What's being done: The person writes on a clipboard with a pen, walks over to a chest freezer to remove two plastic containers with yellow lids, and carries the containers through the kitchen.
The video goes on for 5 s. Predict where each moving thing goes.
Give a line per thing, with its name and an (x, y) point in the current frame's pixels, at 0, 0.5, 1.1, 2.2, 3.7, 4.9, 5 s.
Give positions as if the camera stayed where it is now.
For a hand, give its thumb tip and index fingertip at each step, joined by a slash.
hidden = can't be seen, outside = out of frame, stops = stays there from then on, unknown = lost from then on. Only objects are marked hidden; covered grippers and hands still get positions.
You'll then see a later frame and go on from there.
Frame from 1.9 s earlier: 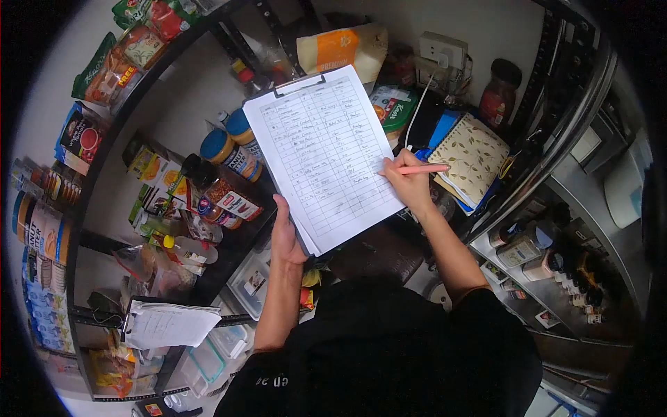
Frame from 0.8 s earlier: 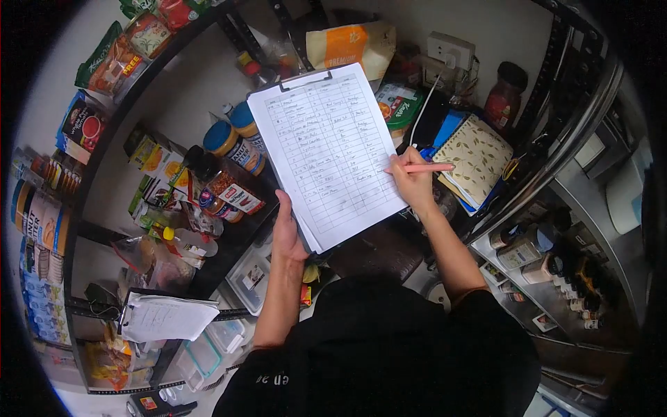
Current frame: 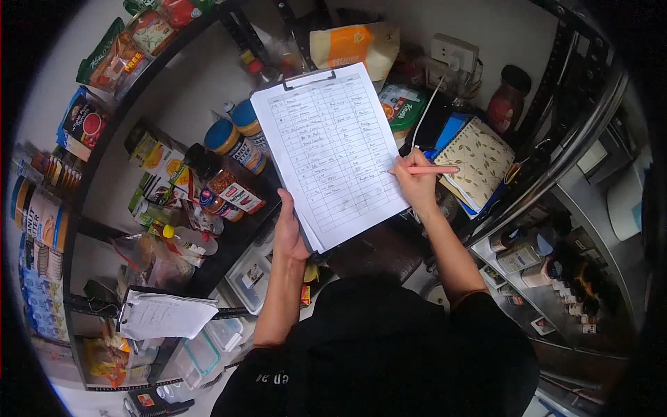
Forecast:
pink pen: (424, 170) (439, 166) (421, 180) (377, 196) (384, 193) stops
left hand: (282, 188)/(315, 179) (281, 188)/(318, 177) (284, 186)/(321, 176) (289, 189)/(329, 178) unknown
right hand: (396, 160)/(405, 170) (408, 150)/(417, 162) (388, 165)/(398, 177) (337, 193)/(352, 200) (348, 186)/(364, 196) stops

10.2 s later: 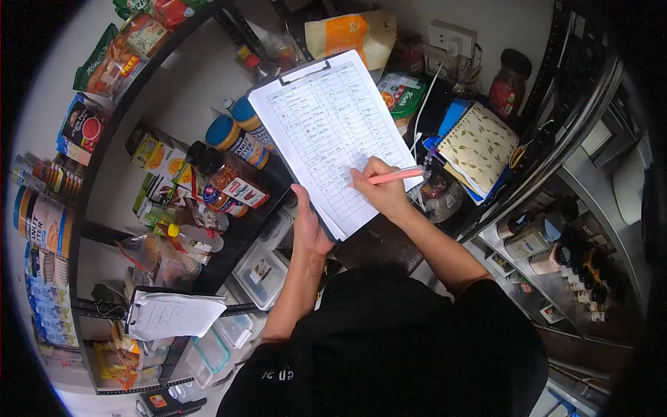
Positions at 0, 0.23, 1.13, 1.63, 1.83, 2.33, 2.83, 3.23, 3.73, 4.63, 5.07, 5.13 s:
pink pen: (388, 177) (386, 178) (390, 176) (390, 174) (390, 174) (388, 173) (392, 174) (393, 172) (395, 173) (409, 162) (416, 162) (416, 162)
right hand: (351, 175)/(368, 184) (350, 174)/(368, 184) (355, 171)/(372, 180) (355, 170)/(373, 180) (355, 171)/(372, 181) (354, 170)/(372, 179) (358, 169)/(376, 179) (358, 169)/(376, 178) (360, 168)/(376, 178) (373, 159)/(387, 169) (382, 155)/(396, 166) (382, 155)/(396, 167)

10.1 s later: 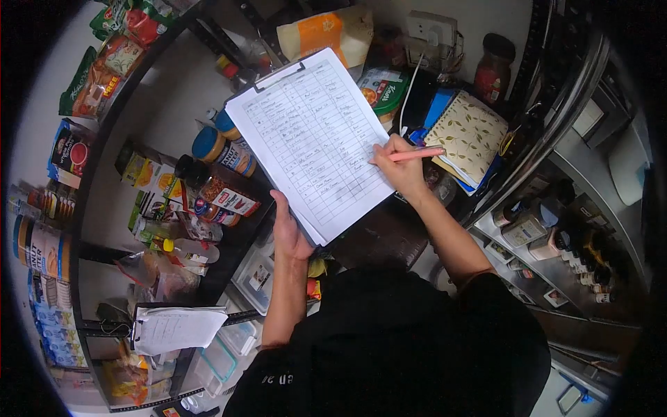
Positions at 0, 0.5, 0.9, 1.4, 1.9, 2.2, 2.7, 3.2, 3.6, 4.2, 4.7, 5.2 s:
clipboard with handwritten table sheets: (314, 144) (312, 145) (312, 146) (312, 145) (311, 146) (310, 145) (311, 146) (312, 146) (313, 146) (310, 139) (314, 132) (319, 123)
pink pen: (409, 155) (404, 157) (405, 156) (406, 155) (405, 154) (411, 151) (405, 152) (408, 152) (422, 145) (456, 180) (489, 226) (496, 322)
left hand: (274, 190)/(307, 175) (274, 190)/(308, 176) (274, 191)/(307, 177) (273, 190)/(305, 176) (273, 190)/(306, 175) (273, 190)/(306, 175) (271, 191)/(305, 176) (272, 190)/(305, 176) (272, 189)/(305, 177) (275, 181)/(303, 170) (285, 182)/(312, 168) (287, 181)/(312, 172)
right hand: (374, 150)/(387, 160) (372, 153)/(385, 162) (372, 151)/(387, 162) (373, 150)/(386, 160) (372, 150)/(385, 159) (376, 145)/(388, 156) (370, 146)/(385, 157) (374, 148)/(388, 158) (389, 137)/(401, 148) (426, 161)/(435, 174) (454, 203)/(462, 214) (478, 283)/(478, 298)

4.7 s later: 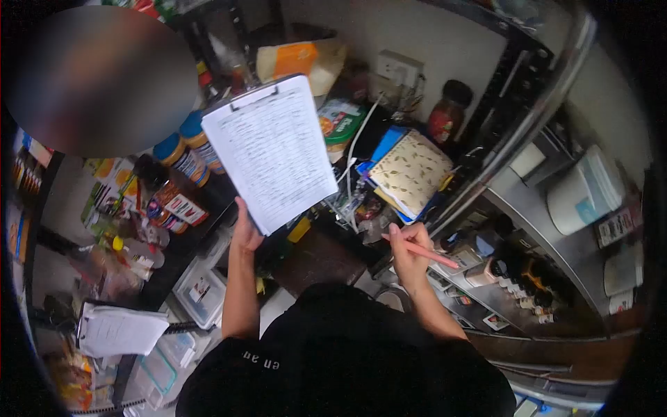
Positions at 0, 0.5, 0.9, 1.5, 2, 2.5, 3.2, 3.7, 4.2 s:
clipboard with handwritten table sheets: (271, 153) (276, 145) (286, 139) (282, 134) (282, 134) (282, 134) (282, 134) (282, 134) hidden
pink pen: (423, 251) (431, 335) (354, 401) (379, 414) outside (385, 408) (406, 70) hidden hidden
left hand: (238, 197)/(264, 187) (239, 196)/(263, 191) (240, 203)/(265, 197) (365, 362)/(379, 353) outside (387, 405)/(398, 397) (417, 84)/(422, 77) (430, 120)/(436, 108) (424, 238)/(422, 208)
right hand: (391, 230)/(399, 240) (412, 301)/(413, 314) (351, 380)/(356, 392) outside outside (377, 413)/(380, 402) (381, 391)/(391, 388) outside outside

